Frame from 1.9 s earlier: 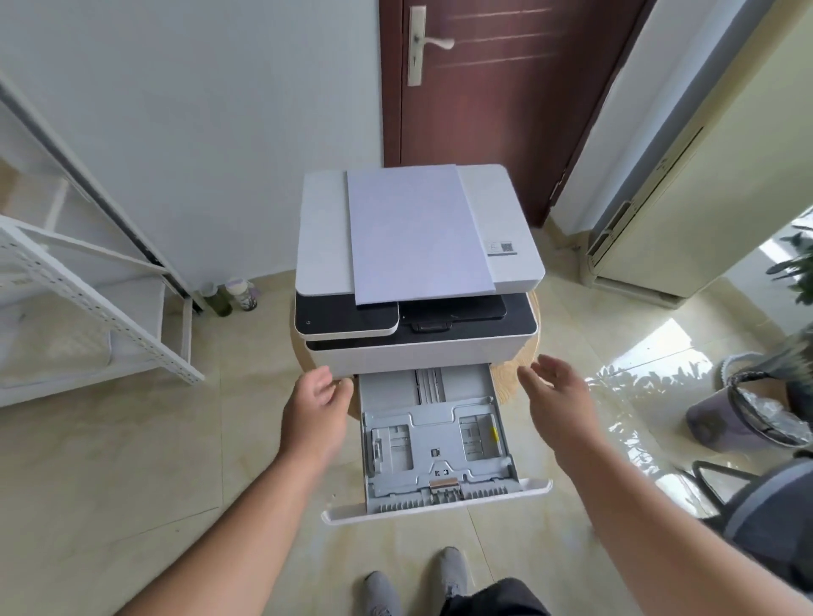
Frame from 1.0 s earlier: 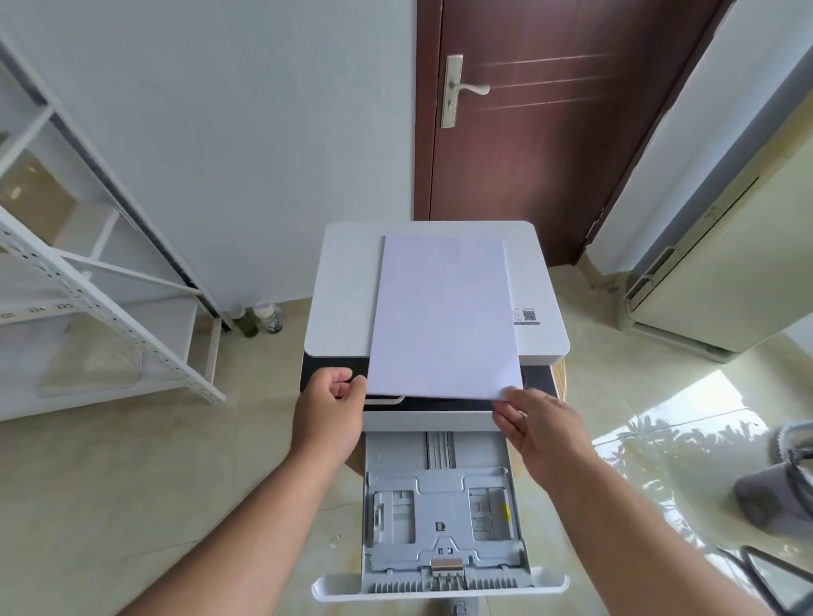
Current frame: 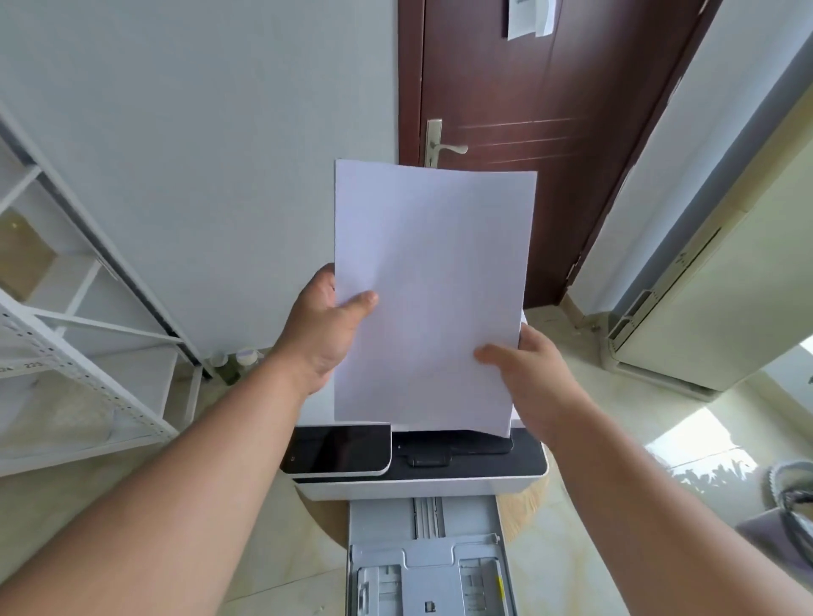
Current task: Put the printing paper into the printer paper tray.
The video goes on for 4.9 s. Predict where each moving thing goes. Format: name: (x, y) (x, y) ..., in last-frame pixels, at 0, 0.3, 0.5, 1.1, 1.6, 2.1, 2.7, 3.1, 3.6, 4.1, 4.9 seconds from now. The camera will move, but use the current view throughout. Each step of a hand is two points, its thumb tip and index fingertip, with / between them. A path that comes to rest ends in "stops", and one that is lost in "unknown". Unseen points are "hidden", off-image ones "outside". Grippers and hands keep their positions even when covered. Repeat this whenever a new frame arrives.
stack of white printing paper: (431, 298) (425, 290) (416, 305) (421, 308) (422, 317) (434, 487) (447, 609) outside outside outside (430, 581)
left hand: (372, 295)/(372, 269) (362, 304)/(368, 279) (374, 317)/(360, 286) (384, 330)/(375, 311) (388, 374)/(379, 358) (386, 553)/(387, 530) outside outside outside outside outside
right hand: (478, 360)/(468, 334) (466, 335)/(462, 319) (444, 344)/(448, 327) (445, 346)/(454, 330) (451, 391)/(455, 379) (471, 554)/(471, 549) outside outside outside outside outside

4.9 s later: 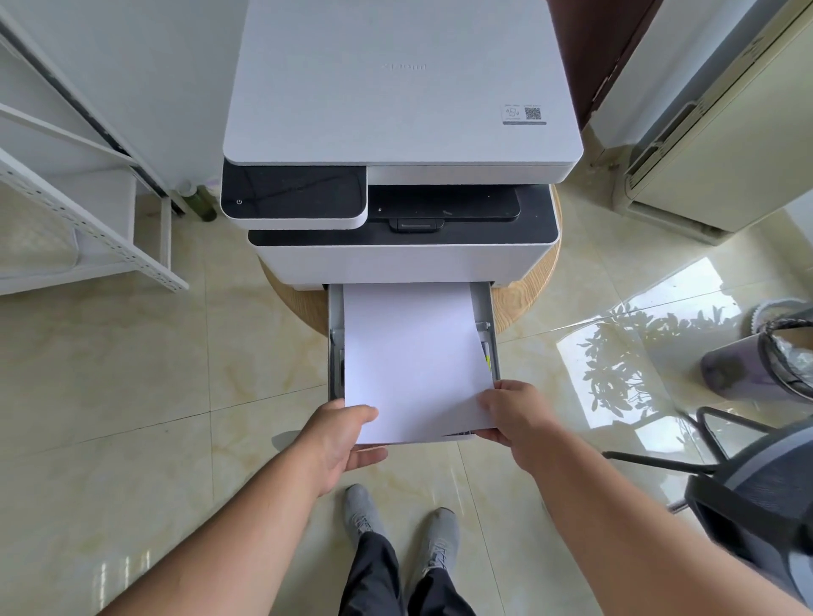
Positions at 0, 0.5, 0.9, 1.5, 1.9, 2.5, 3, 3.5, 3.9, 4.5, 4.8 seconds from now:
left hand: (376, 409)/(379, 404) (379, 385)/(359, 382) (368, 391)/(343, 389) (372, 392)/(344, 388) (364, 418)/(366, 414) (362, 415)/(358, 403) (377, 452)/(395, 416) (389, 442)/(403, 412) (387, 439)/(384, 398) (365, 410)/(357, 371) (354, 394)/(336, 363)
right hand: (485, 406)/(476, 400) (483, 387)/(477, 386) (491, 402)/(466, 392) (491, 403)/(478, 396) (493, 412)/(485, 401) (479, 403)/(476, 396) (441, 435)/(441, 435) (460, 457)/(450, 458) (451, 437)/(442, 419) (460, 400)/(458, 375) (480, 394)/(483, 374)

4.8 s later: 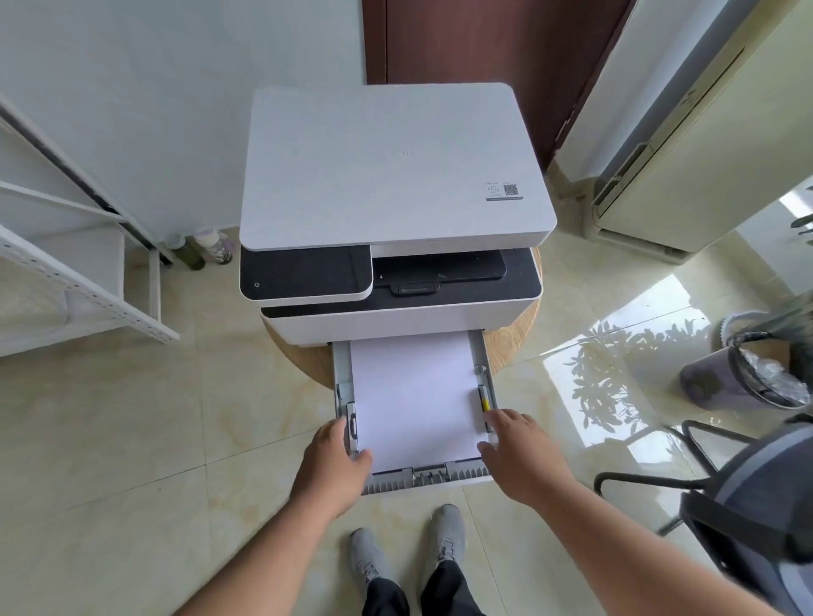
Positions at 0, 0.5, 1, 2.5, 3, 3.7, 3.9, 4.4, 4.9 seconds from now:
grey printer paper tray: (417, 410) (417, 410) (417, 410) (417, 410) (417, 410) (415, 403) (414, 399) (414, 388) (410, 378)
left hand: (366, 448)/(344, 417) (338, 437)/(345, 431) (341, 438)/(352, 437) (350, 468)/(331, 435) (343, 494)/(334, 492) (344, 484)/(332, 481) (342, 475)/(332, 470) (341, 451)/(332, 443) (334, 449)/(329, 438)
right hand: (484, 439)/(484, 418) (495, 418)/(483, 418) (495, 415)/(478, 411) (501, 438)/(504, 421) (495, 479)/(501, 429) (495, 456)/(497, 413) (496, 449)/(497, 409) (494, 427)/(497, 393) (491, 409)/(494, 379)

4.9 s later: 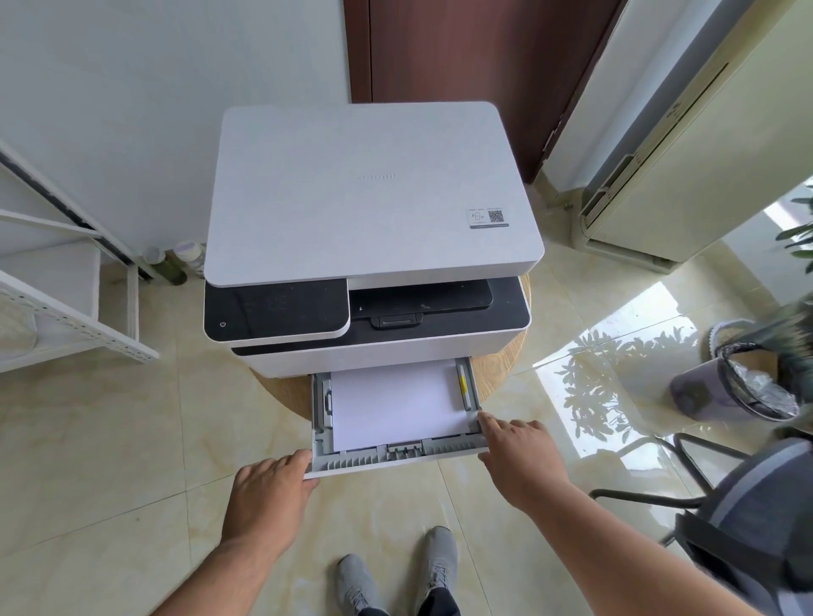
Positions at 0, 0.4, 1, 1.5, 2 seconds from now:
grey printer paper tray: (395, 410) (395, 402) (394, 389) (393, 380) (394, 379)
left hand: (314, 490)/(308, 478) (311, 470)/(307, 454) (304, 433)/(263, 402) (310, 403)/(268, 379) (309, 400)/(267, 376)
right hand: (480, 443)/(482, 409) (489, 424)/(480, 387) (476, 397)/(509, 363) (472, 384)/(500, 351) (472, 379)/(501, 351)

